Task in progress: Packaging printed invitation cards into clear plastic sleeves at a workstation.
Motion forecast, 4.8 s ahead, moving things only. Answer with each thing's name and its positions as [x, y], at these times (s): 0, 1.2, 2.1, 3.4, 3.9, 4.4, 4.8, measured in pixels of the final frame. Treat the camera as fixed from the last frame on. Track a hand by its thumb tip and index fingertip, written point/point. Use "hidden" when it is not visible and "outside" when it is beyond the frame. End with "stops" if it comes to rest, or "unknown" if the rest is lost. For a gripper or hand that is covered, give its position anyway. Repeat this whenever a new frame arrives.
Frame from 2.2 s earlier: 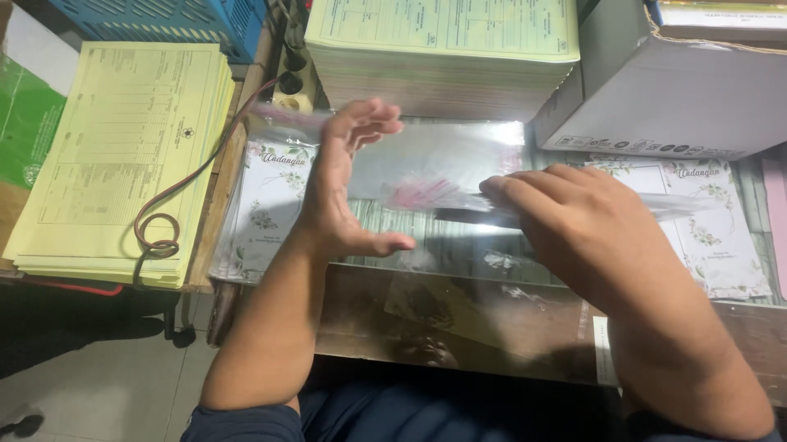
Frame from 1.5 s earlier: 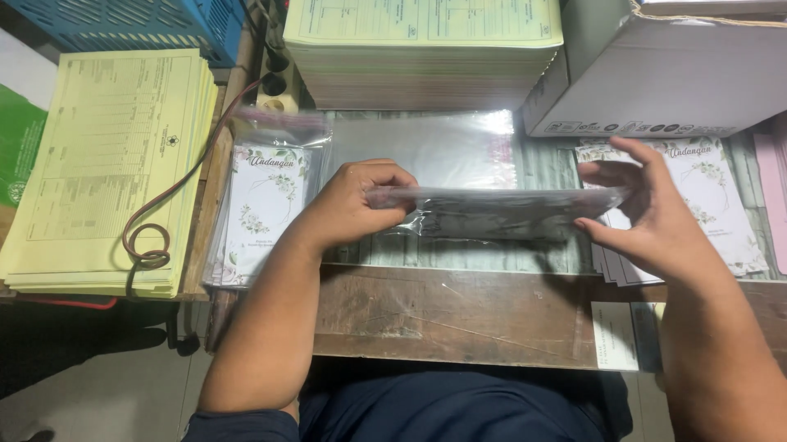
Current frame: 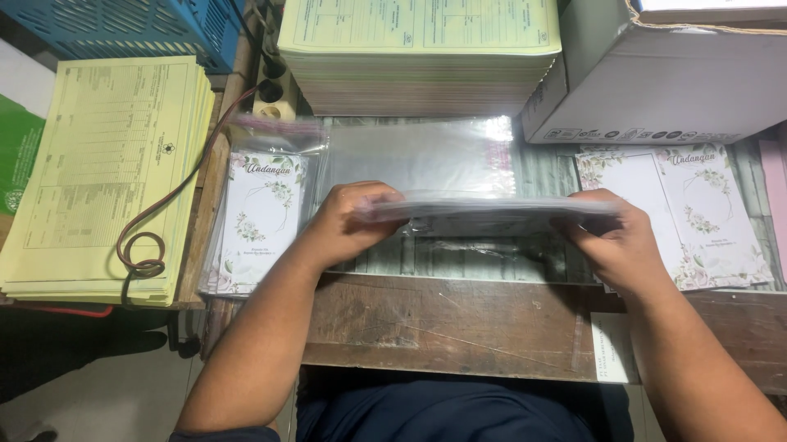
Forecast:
bundle of sleeved invitation cards: [262, 209] [278, 219] [285, 219] stops
left hand: [406, 226]/[408, 216] [292, 199]/[223, 171] [303, 200]/[220, 162] [306, 190]/[220, 149] [269, 153]/[239, 128] [263, 151]/[254, 134] [266, 148]/[258, 149]
right hand: [560, 223]/[563, 206] [555, 228]/[546, 220] stops

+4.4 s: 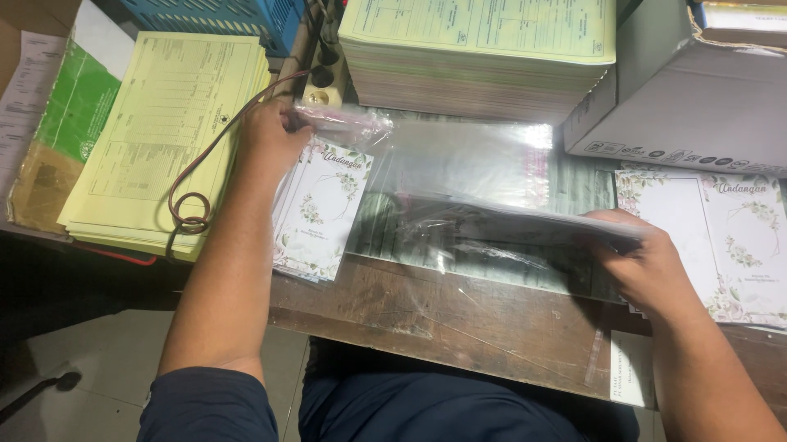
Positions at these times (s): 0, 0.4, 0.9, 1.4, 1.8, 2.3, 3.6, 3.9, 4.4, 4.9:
bundle of sleeved invitation cards: [521, 223] [521, 224] [519, 224] [540, 232] [540, 216] [548, 196] [568, 180] [564, 178] [558, 182] [556, 186]
bundle of sleeved invitation cards: [321, 196] [322, 197] [320, 195] [328, 145] [355, 168] [362, 192] stops
left hand: [309, 132]/[303, 115] [312, 129]/[305, 129] [299, 124]/[309, 108] [259, 75]/[234, 58] [310, 92]/[313, 92] [384, 207]/[368, 174] [369, 182]/[362, 171] [350, 181]/[302, 168] [365, 173]/[289, 143] [329, 122]/[303, 124]
right hand: [584, 238]/[577, 227] [585, 240]/[574, 227] [587, 237]/[578, 227] [599, 239]/[589, 218] [608, 240]/[592, 226] [603, 228]/[605, 245] [620, 223]/[621, 224] [619, 222]/[619, 220] [615, 222]/[611, 222] [611, 225]/[608, 226]

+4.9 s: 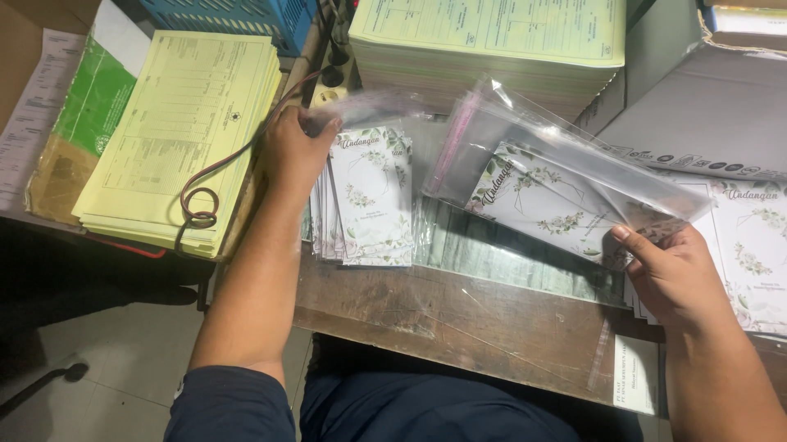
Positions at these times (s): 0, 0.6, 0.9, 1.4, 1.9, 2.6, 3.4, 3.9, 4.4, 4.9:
bundle of sleeved invitation cards: [563, 189] [569, 186] [566, 185] [544, 175] [398, 172] [348, 176] [319, 170] [318, 171] [322, 177] [421, 154]
bundle of sleeved invitation cards: [366, 187] [370, 188] [371, 183] [375, 161] [336, 199] [348, 176] [331, 167] [329, 169] [333, 175] [428, 154]
left hand: [338, 121]/[312, 123] [335, 128]/[332, 129] [330, 114]/[325, 114] [332, 86]/[320, 69] [315, 93]/[306, 67] [324, 149]/[284, 99] [289, 157]/[267, 106] [289, 158]/[267, 111] [291, 165]/[278, 131] [385, 144]/[367, 93]
right hand: [618, 229]/[615, 230] [621, 226]/[621, 203] [624, 230]/[623, 212] [601, 253]/[607, 212] [436, 252]/[443, 225] [377, 264]/[371, 249] [516, 295]/[546, 269] [519, 179]/[523, 165] [473, 139]/[473, 119] [463, 216]/[493, 185]

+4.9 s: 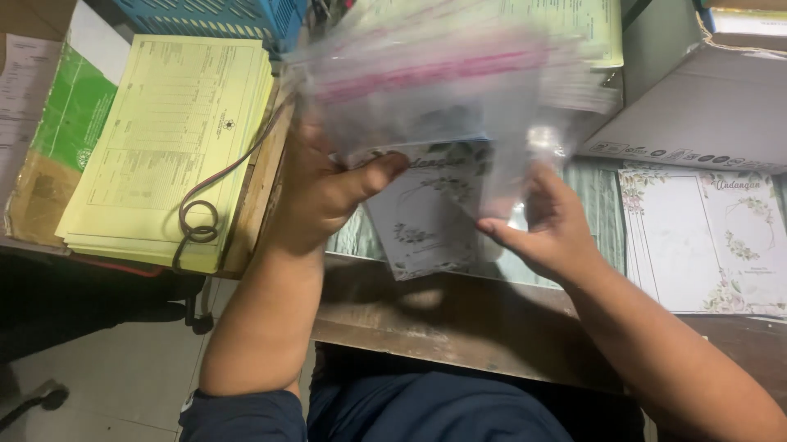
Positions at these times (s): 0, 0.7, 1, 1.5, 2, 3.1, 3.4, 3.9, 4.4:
bundle of sleeved invitation cards: [433, 166] [537, 167] [536, 174] [546, 176] [487, 185] [489, 194] [514, 168] [541, 185] [544, 183]
bundle of sleeved invitation cards: [440, 166] [540, 164] [542, 169] [552, 172] [499, 187] [499, 194] [521, 163] [547, 181] [550, 179]
left hand: [402, 159]/[381, 109] [499, 217]/[477, 157] [503, 213]/[493, 161] [500, 219]/[487, 169] [459, 196]/[463, 176] [488, 212]/[481, 178] [502, 191]/[469, 158] [507, 230]/[480, 158] [519, 238]/[452, 112]
right hand: [473, 224]/[502, 193] [547, 227]/[566, 232] [546, 234]/[562, 232] [533, 232]/[534, 231] [573, 251]/[547, 192] [561, 249]/[551, 178] [536, 242]/[557, 238] [525, 222]/[524, 203] [528, 218]/[519, 207]

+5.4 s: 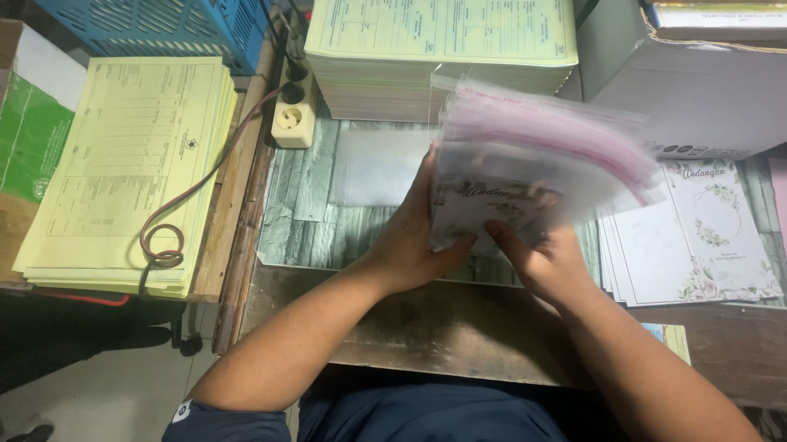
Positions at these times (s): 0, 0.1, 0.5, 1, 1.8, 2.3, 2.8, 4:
bundle of sleeved invitation cards: [523, 174] [524, 177] [528, 171] [552, 176] [516, 189] [537, 206] [557, 183] [558, 179]
bundle of sleeved invitation cards: [526, 171] [528, 173] [531, 167] [554, 172] [520, 184] [541, 201] [560, 179] [556, 177]
left hand: [473, 233]/[438, 139] [472, 224]/[441, 143] [463, 218]/[462, 156] [472, 245]/[475, 194] [478, 260]/[435, 166] [481, 277]/[447, 167] [472, 238]/[475, 195] [471, 258]/[471, 217]
right hand: [479, 218]/[484, 205] [489, 215]/[479, 205] [499, 210]/[492, 195] [495, 194]/[499, 176] [500, 222]/[494, 232] [497, 237]/[496, 223] [509, 215]/[510, 222] [503, 212]/[516, 212]

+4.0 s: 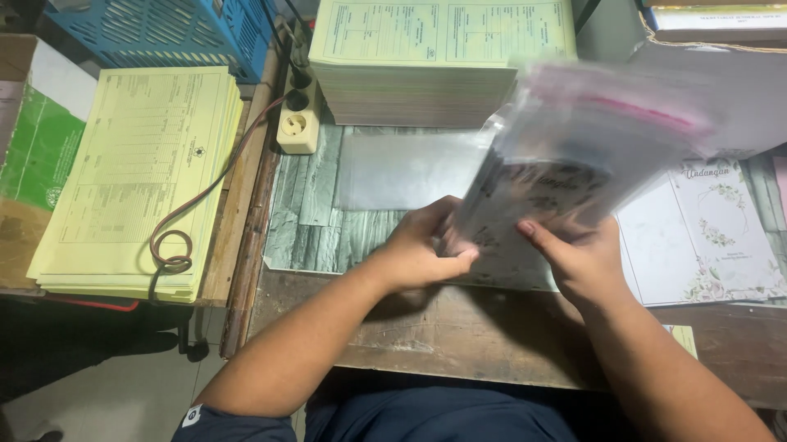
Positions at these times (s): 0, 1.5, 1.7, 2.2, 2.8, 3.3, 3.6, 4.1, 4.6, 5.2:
bundle of sleeved invitation cards: [559, 182] [546, 169] [501, 96] outside outside [446, 10] stops
bundle of sleeved invitation cards: [557, 179] [546, 169] [501, 96] [459, 2] outside [445, 12] stops
left hand: [474, 261]/[474, 220] [432, 206]/[428, 187] [370, 125]/[365, 111] outside outside unknown
right hand: [505, 215]/[518, 214] [531, 228]/[557, 198] [544, 244]/[513, 212] [511, 236]/[494, 233] [509, 243]/[487, 242] [493, 267]/[478, 248] [519, 247]/[515, 231] [606, 229]/[653, 188] [602, 235]/[630, 197] [615, 237]/[620, 207]

